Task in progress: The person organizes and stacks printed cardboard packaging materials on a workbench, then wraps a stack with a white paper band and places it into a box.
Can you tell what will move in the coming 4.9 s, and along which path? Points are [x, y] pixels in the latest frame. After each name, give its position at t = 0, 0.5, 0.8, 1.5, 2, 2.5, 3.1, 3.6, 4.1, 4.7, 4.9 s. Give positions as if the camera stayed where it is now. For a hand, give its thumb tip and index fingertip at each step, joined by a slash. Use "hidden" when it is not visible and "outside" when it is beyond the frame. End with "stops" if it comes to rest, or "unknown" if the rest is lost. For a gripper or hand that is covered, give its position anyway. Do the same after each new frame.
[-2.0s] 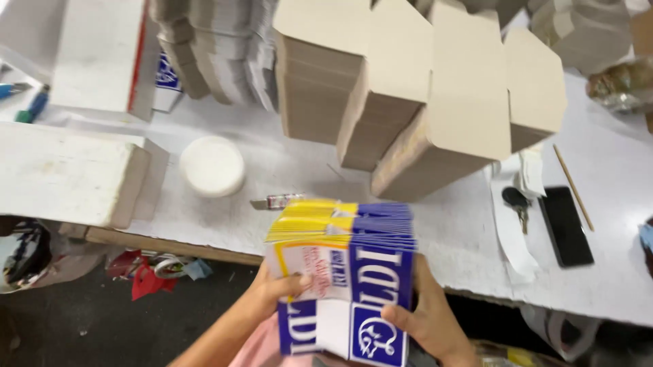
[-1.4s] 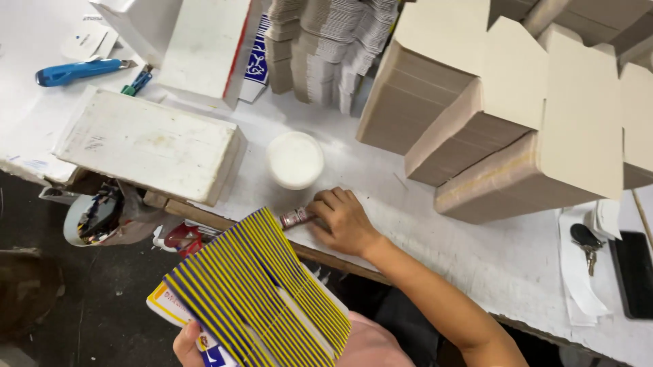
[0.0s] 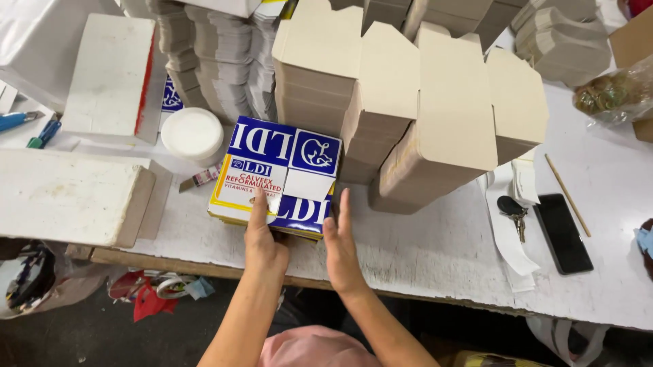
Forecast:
long white paper band: hidden hidden hidden [513, 158] [501, 236] [457, 236] [440, 217] [450, 214] [467, 224] [448, 242] [454, 246]
bunch of white paper strips: [509, 232] [509, 232] [509, 232] [508, 215] [547, 201] [547, 201] [544, 199] [558, 196] [543, 205] stops
left hand: [258, 192]/[264, 187] [276, 198]/[272, 188] [274, 209]/[275, 200] [241, 279]/[245, 258] [470, 291]/[464, 228] [438, 289]/[433, 265] [426, 257]/[418, 230] [426, 265]/[419, 236] [435, 297]/[431, 260] [444, 305]/[445, 276] [430, 340]/[443, 294]
right hand: [331, 220]/[344, 192] [358, 234]/[363, 205] [470, 239]/[457, 221] [508, 148]/[539, 135] [511, 239]/[519, 221] [528, 146]/[535, 124] [495, 202]/[524, 178] [508, 170]/[531, 154] [538, 128]/[566, 102] [461, 199]/[473, 177] [461, 212]/[469, 190]

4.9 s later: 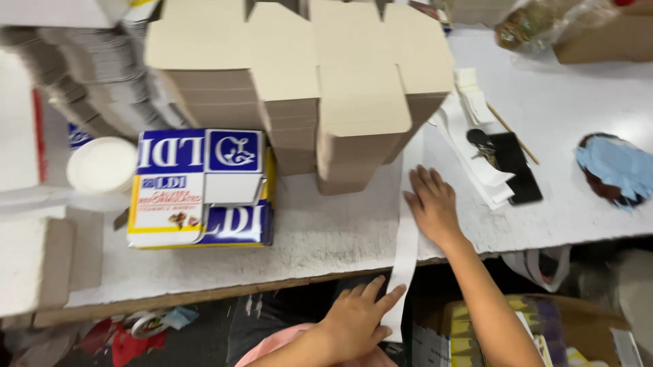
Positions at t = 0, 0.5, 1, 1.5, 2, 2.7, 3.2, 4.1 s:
stack of blue and yellow LDI cartons: [201, 189] [201, 189] [211, 206] [210, 215] [240, 279] [349, 221] stops
long white paper band: [408, 226] [413, 207] stops
left hand: [390, 327]/[398, 277] [113, 227]/[113, 212] [171, 231]/[179, 225] [169, 253]/[160, 240] [169, 324]/[185, 272] [317, 274]/[275, 187] [313, 286]/[267, 216] [320, 267]/[285, 192]
right hand: [408, 192]/[413, 168] [342, 216]/[326, 204] [261, 194]/[261, 200] [247, 219]/[251, 206] [298, 316]/[300, 278] [362, 275]/[359, 227] [365, 276]/[368, 265] [356, 264]/[362, 232]

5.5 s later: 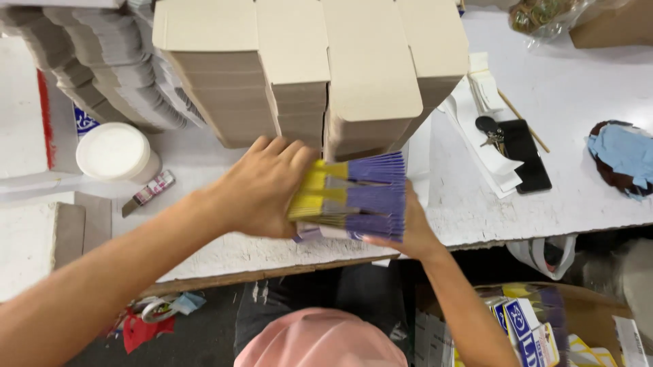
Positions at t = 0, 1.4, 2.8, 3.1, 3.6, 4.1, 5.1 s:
stack of blue and yellow LDI cartons: [347, 198] [342, 207] [334, 201] [321, 204] [337, 211] [350, 210] [437, 190]
left hand: [296, 228]/[308, 161] [310, 237]/[309, 190] [280, 231]/[290, 155] [270, 237]/[283, 171] [301, 235]/[296, 192] [310, 240]/[298, 194] [404, 229]/[379, 207]
right hand: [367, 239]/[380, 189] [365, 232]/[365, 160] [350, 244]/[350, 210] [358, 234]/[367, 180] [373, 240]/[366, 166] [379, 242]/[387, 165] [469, 167]/[460, 168]

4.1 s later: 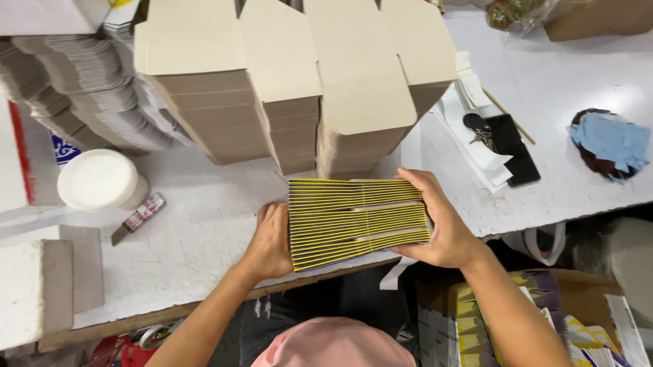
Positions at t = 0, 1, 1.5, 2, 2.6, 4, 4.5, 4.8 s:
stack of blue and yellow LDI cartons: [357, 219] [440, 193] [462, 210] [421, 177] [432, 186] [425, 185] stops
left hand: [315, 250]/[300, 203] [411, 235]/[383, 212] [425, 252]/[397, 220] [397, 225]/[373, 202] [422, 216]/[402, 146] [419, 230]/[420, 151] [416, 230]/[431, 151] [414, 227]/[426, 150]
right hand: [389, 253]/[396, 173] [471, 167]/[462, 168] [496, 187]/[482, 185] [448, 143]/[439, 143] [454, 156]/[441, 150] [449, 158]/[474, 128] [441, 173]/[452, 141] [495, 237]/[479, 242]

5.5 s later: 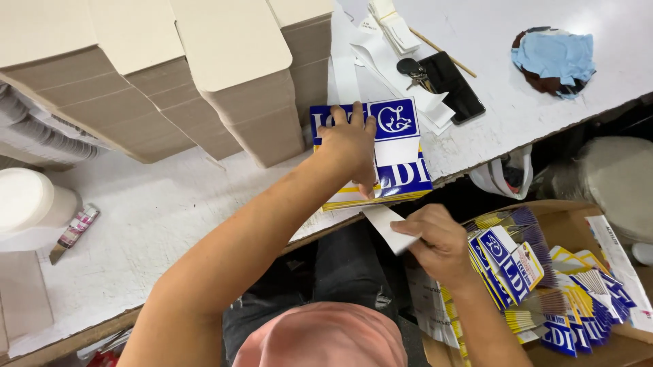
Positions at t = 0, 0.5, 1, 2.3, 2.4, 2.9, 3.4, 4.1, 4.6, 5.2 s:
stack of blue and yellow LDI cartons: [370, 153] [368, 152] [365, 147] [370, 138] stops
long white paper band: [391, 228] [381, 171] [382, 168] [387, 172] [385, 172] [385, 175] [381, 169] [378, 167] stops
left hand: [364, 197]/[368, 114] [362, 196]/[369, 115] [390, 195]/[370, 119] [354, 144]/[341, 112] [354, 145]/[341, 113] [370, 157]/[360, 118] [388, 185]/[358, 119] [384, 178]/[357, 117] [377, 173]/[373, 144] [377, 173]/[374, 143]
right hand: [402, 237]/[396, 222] [381, 167]/[383, 152] [381, 168]/[381, 157] [383, 167]/[386, 157] [382, 165]/[386, 154] [386, 167]/[384, 154] [383, 152]/[384, 142] [376, 145]/[385, 126] [383, 128]/[386, 99] [340, 100]/[358, 91]

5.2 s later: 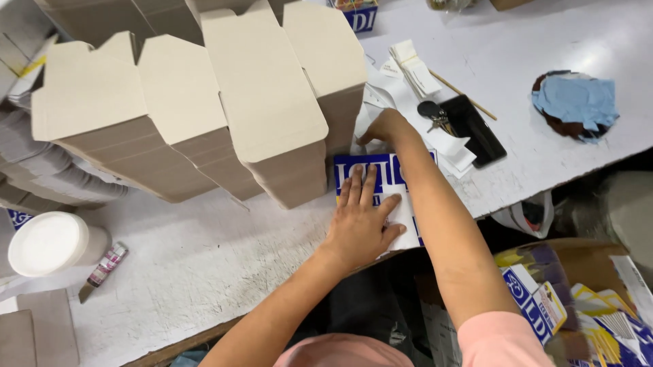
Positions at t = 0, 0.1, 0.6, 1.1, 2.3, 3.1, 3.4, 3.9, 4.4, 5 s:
long white paper band: [400, 212] [399, 216] [404, 117] [400, 202] [401, 210] [395, 194] [406, 187] [418, 197] [415, 203] [416, 206]
left hand: [403, 232]/[398, 200] [402, 230]/[397, 198] [403, 233]/[397, 201] [399, 238]/[404, 208] [397, 258]/[406, 252] [418, 250]/[417, 230] [427, 255]/[421, 234] [419, 254]/[423, 244] [414, 265]/[420, 251] [417, 260]/[419, 246]
right hand: [360, 147]/[376, 137] [358, 154]/[378, 132] [400, 130]/[401, 120] [429, 242]/[410, 222] [472, 210]/[462, 216] [411, 259]/[405, 262] [386, 285]/[385, 280] [521, 317]/[538, 309] [469, 115]/[469, 98] [437, 89]/[435, 77]

